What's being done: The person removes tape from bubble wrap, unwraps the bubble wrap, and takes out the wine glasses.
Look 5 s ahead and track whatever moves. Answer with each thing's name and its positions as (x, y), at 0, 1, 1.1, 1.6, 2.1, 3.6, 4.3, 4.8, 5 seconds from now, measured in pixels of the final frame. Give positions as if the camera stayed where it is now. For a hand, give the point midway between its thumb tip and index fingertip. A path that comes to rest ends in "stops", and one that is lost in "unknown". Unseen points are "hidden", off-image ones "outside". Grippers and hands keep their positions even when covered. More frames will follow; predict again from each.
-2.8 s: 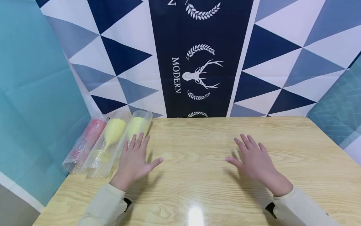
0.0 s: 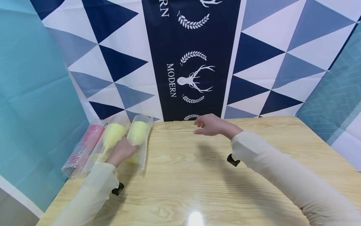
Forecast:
yellow plastic wine glass: (135, 140) (150, 141) (151, 142) (158, 143) (165, 144) (185, 147) (192, 146) (196, 146) (198, 146)
clear bubble wrap sheet: (136, 145) (150, 147) (151, 147) (158, 149) (165, 150) (186, 153) (194, 152) (199, 152) (201, 153)
left hand: (137, 143) (150, 145) (151, 146) (157, 146) (166, 148) (189, 152) (198, 152) (202, 152) (205, 153)
right hand: (201, 129) (196, 128) (196, 128) (193, 128) (190, 129) (192, 134) (198, 130) (203, 130) (207, 131)

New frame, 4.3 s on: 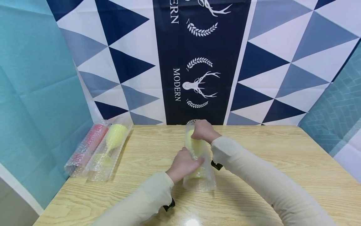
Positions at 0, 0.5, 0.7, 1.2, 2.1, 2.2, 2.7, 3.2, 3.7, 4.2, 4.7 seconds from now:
yellow plastic wine glass: (196, 150) (200, 150) (202, 150) stops
clear bubble wrap sheet: (198, 156) (202, 156) (205, 157) (207, 157) stops
left hand: (201, 156) (206, 157) (208, 158) (210, 158) (208, 157) (207, 156) (207, 156) (209, 158) stops
right hand: (201, 135) (207, 135) (210, 136) (214, 136) (211, 136) (211, 136) (216, 134) (219, 134) (220, 135) (224, 133) (225, 133)

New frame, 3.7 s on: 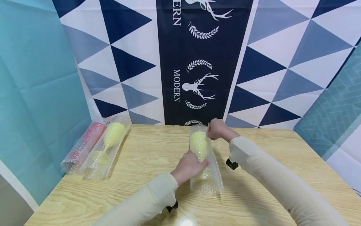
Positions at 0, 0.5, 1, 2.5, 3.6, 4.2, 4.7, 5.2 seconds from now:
clear bubble wrap sheet: (205, 158) (205, 157) (206, 157) (211, 159) (212, 159) (213, 160) (212, 160) (209, 160)
left hand: (206, 158) (206, 159) (206, 159) (208, 158) (207, 158) (208, 151) (214, 157) (211, 159)
right hand: (218, 136) (222, 134) (223, 134) (227, 153) (225, 176) (228, 178) (227, 179) unknown

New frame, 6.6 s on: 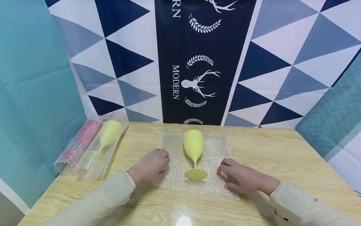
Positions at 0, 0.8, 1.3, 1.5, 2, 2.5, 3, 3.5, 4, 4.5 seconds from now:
left hand: (171, 167) (174, 177) stops
right hand: (227, 181) (226, 180) (226, 180) (226, 181) (229, 177) (221, 167) (205, 144) (203, 136) (203, 134) (199, 135)

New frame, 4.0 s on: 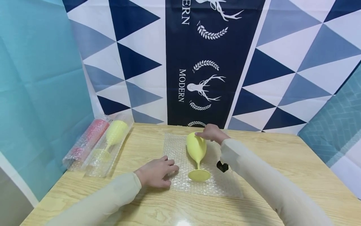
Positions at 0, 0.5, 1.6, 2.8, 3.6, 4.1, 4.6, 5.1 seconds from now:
yellow plastic wine glass: (197, 152) (196, 153) (194, 153) (200, 150) (222, 140) (237, 129) (256, 122) (267, 122)
right hand: (207, 136) (203, 138) (197, 139) (203, 134) (225, 125) (242, 115) (262, 109) (275, 110)

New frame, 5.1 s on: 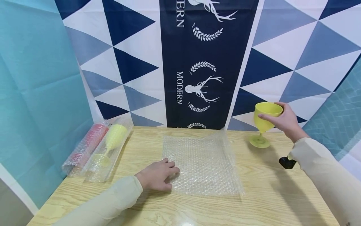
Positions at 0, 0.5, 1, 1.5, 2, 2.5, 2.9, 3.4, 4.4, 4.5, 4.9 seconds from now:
right hand: (274, 109) (282, 111) (283, 112) (284, 112) (284, 105) (254, 107) (225, 122) (205, 155) (221, 174) (226, 176) (230, 179)

